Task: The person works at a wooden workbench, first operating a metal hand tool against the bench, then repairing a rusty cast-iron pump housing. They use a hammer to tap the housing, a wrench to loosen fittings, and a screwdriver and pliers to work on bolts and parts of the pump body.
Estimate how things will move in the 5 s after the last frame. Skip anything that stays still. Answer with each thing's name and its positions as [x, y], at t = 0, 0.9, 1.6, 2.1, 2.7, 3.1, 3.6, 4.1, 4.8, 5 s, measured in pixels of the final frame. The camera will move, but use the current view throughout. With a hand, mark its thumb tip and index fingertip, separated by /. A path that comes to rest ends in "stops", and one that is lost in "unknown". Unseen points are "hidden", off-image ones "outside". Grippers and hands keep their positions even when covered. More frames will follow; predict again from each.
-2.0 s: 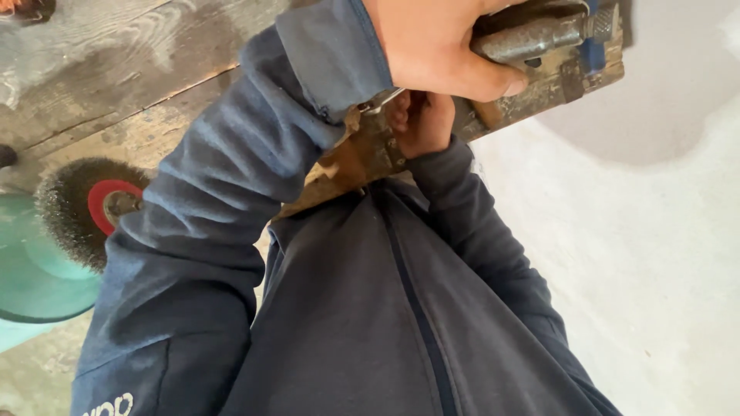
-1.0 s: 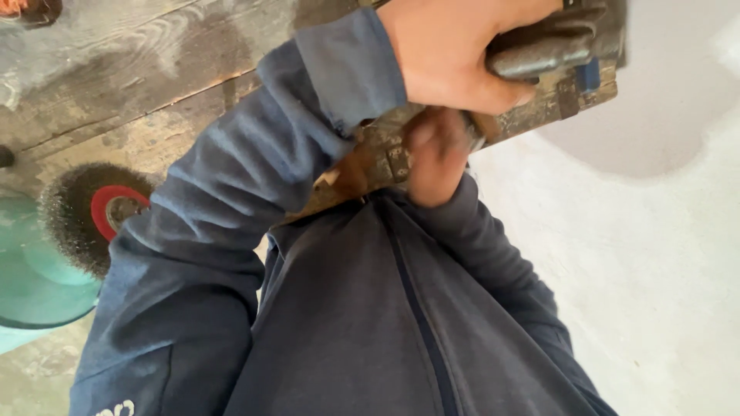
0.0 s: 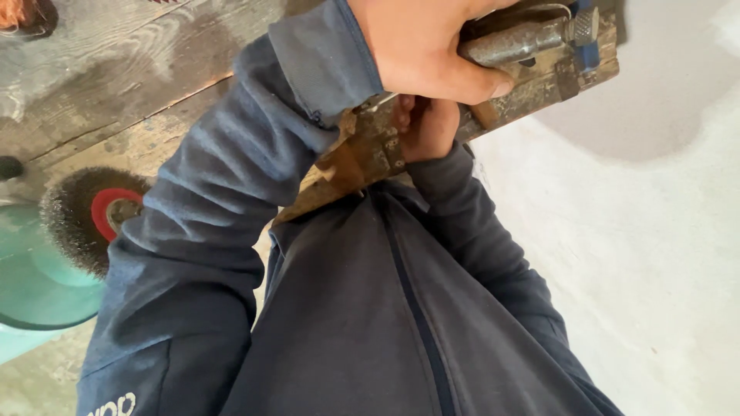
small combination wrench: [382, 103] [392, 103] [373, 105] [421, 142] [382, 103] [387, 191] [394, 106] [371, 111] [464, 145] [442, 133]
right hand: [434, 75]/[415, 87] [452, 77]/[433, 88] [410, 87]/[406, 94] [442, 136]/[437, 133] [431, 74]/[418, 99] [440, 102]/[419, 115] [458, 71]/[438, 92] [411, 74]/[406, 96] [424, 143]/[410, 141] [399, 98]/[391, 110]

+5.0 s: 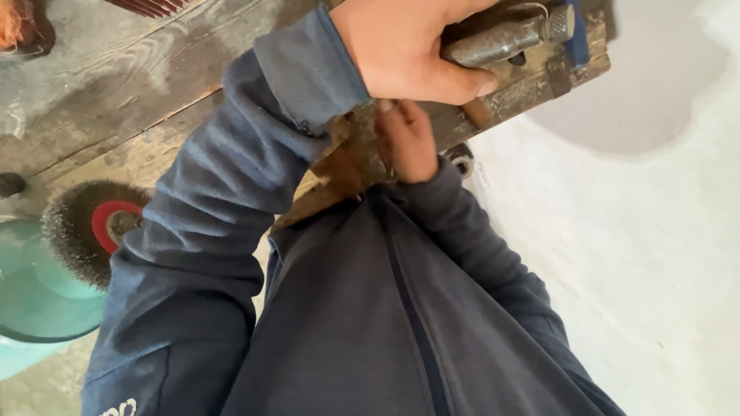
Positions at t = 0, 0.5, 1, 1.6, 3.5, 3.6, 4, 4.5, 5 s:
metal locking pliers: [472, 50] [468, 45] [462, 40] [478, 28] [281, 45] [273, 33] outside outside outside
small combination wrench: [431, 138] [384, 112] [388, 127] [389, 133] [368, 138] [367, 138] [343, 144] stops
left hand: [486, 82]/[515, 10] [487, 84]/[516, 10] [472, 70]/outside [461, 59]/outside outside unknown
right hand: [389, 104]/[382, 116] [347, 123]/[353, 113] [355, 143]/[359, 137] [357, 149]/[364, 143] [362, 149]/[375, 138] [363, 148]/[375, 136] [324, 84]/[313, 57] outside outside

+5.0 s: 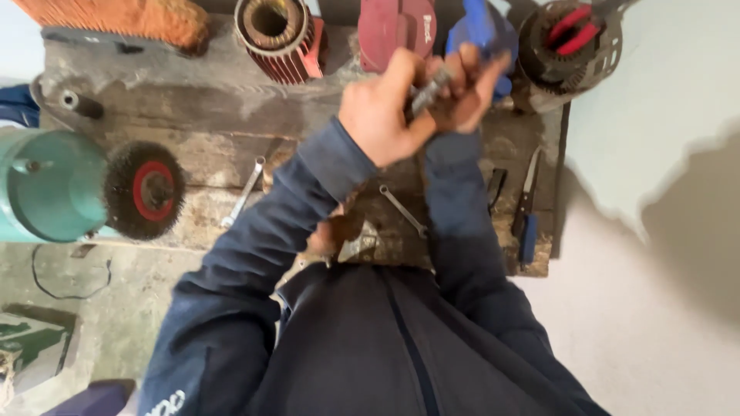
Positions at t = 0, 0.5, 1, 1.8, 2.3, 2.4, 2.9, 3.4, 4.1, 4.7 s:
metal locking pliers: [428, 92] [504, 86] [484, 165] [448, 162] [461, 165] stops
wooden-handled hammer: [496, 245] [496, 245] [496, 245] [496, 245] [421, 152] [431, 154] [416, 221] [409, 237] stops
rusty cast-iron pump housing: [330, 229] [330, 229] [330, 229] [330, 229] [330, 229] [330, 229] [289, 158] [287, 168] [280, 161] [281, 164]
left hand: [430, 107]/[419, 71] [499, 116]/[507, 58] [484, 175]/[485, 134] [385, 249]/[383, 237] [328, 242]/[334, 230] [306, 216]/[308, 204] [294, 176]/[296, 150] stops
right hand: [502, 63]/[460, 79] [550, 96]/[523, 41] [450, 188]/[475, 145] [444, 184]/[463, 137] [426, 185]/[451, 174] [430, 179]/[453, 177] [439, 244]/[447, 222] [425, 251]/[419, 228] [418, 247]/[420, 224] [418, 249]/[426, 229]

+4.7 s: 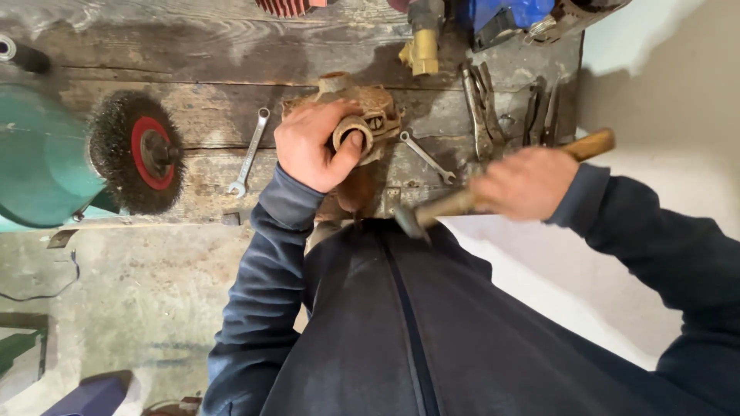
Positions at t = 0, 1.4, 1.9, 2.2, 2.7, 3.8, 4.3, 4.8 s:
metal locking pliers: [483, 113] [483, 113] [483, 113] [483, 113] [483, 113] [541, 134] [530, 102] [553, 110]
wooden-handled hammer: [491, 192] [489, 144] [491, 181] [500, 168] [475, 163] [482, 162] stops
rusty cast-iron pump housing: [349, 122] [354, 122] [354, 121] [358, 116] [361, 125] [357, 124] [443, 132] [443, 132]
left hand: [357, 136]/[354, 107] [356, 135]/[357, 107] [357, 135]/[355, 104] [358, 132]/[358, 102] [385, 152]/[358, 113] [384, 147]/[361, 115] [515, 95]/[500, 63] [592, 72]/[553, 90]
right hand: [478, 201]/[483, 180] [475, 172]/[491, 156] [476, 197]/[481, 168] [484, 182]/[498, 164] [470, 188]/[486, 171] [558, 124]/[571, 96] [568, 86]/[598, 36] [615, 97]/[672, 55]

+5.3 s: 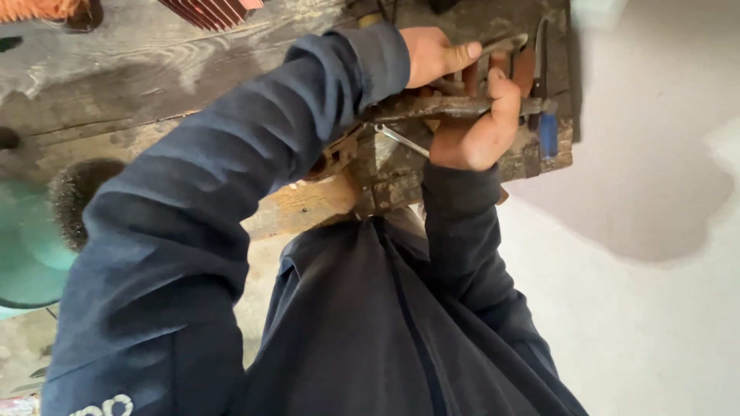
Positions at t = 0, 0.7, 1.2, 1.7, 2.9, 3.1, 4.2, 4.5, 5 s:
metal locking pliers: [451, 102] [457, 96] [470, 70] [493, 79] [496, 46] [493, 54] [461, 73] [454, 78] [454, 78]
wooden-handled hammer: [405, 175] [405, 175] [405, 175] [422, 138] [471, 129] [493, 164] [461, 164] [450, 164] [452, 179]
left hand: [476, 57]/[454, 76] [477, 53]/[471, 63] [460, 110]/[481, 64] [454, 97]/[476, 50] [500, 80]/[486, 38] [496, 79]/[477, 42] [410, 175]/[401, 140] [403, 258]/[415, 225] [429, 203]/[433, 176]
right hand: [503, 81]/[488, 49] [523, 62]/[526, 28] [506, 49]/[510, 7] [425, 151]/[443, 135] [460, 153]/[489, 123] [485, 188]/[501, 148] [459, 176]/[472, 153] [446, 181]/[478, 164] [462, 160]/[476, 138]

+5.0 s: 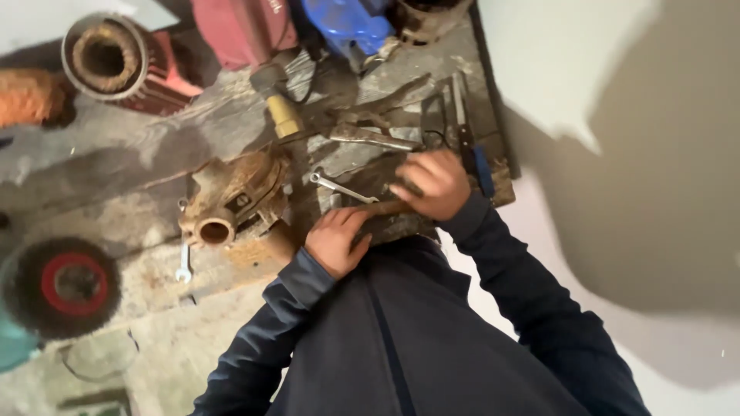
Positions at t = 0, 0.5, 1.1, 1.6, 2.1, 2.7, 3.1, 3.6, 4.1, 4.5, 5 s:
metal locking pliers: [376, 120] [354, 131] [332, 134] [339, 133] stops
small combination wrench: [343, 188] [343, 188] [343, 188] [343, 188] [343, 188] [343, 188] [343, 188] [343, 188] [343, 188] [343, 188] [347, 172]
wooden-handled hammer: [399, 206] [395, 205] [395, 205] [406, 193] [415, 169] [392, 138] stops
rusty cast-iron pump housing: [237, 203] [237, 203] [231, 185] [231, 179] [234, 189] [230, 187] [220, 183] [245, 215] [236, 224] [241, 224] [226, 224]
left hand: [368, 238]/[367, 212] [239, 249]/[200, 240] [225, 189]/[199, 185] [237, 202]/[209, 182] [230, 240]/[197, 171] [226, 212]/[185, 186] [216, 208]/[163, 202] [222, 201]/[172, 209] [201, 233]/[178, 202] [219, 235]/[193, 216] [218, 255]/[194, 218]
right hand: [393, 192]/[399, 169] [381, 142]/[360, 108] [337, 152]/[332, 109] [373, 209]/[372, 183] [382, 172]/[387, 154] [276, 265]/[270, 210] [291, 233]/[264, 189] [313, 223]/[270, 192] [311, 227]/[269, 198] [301, 217]/[272, 189] [341, 199]/[332, 172]

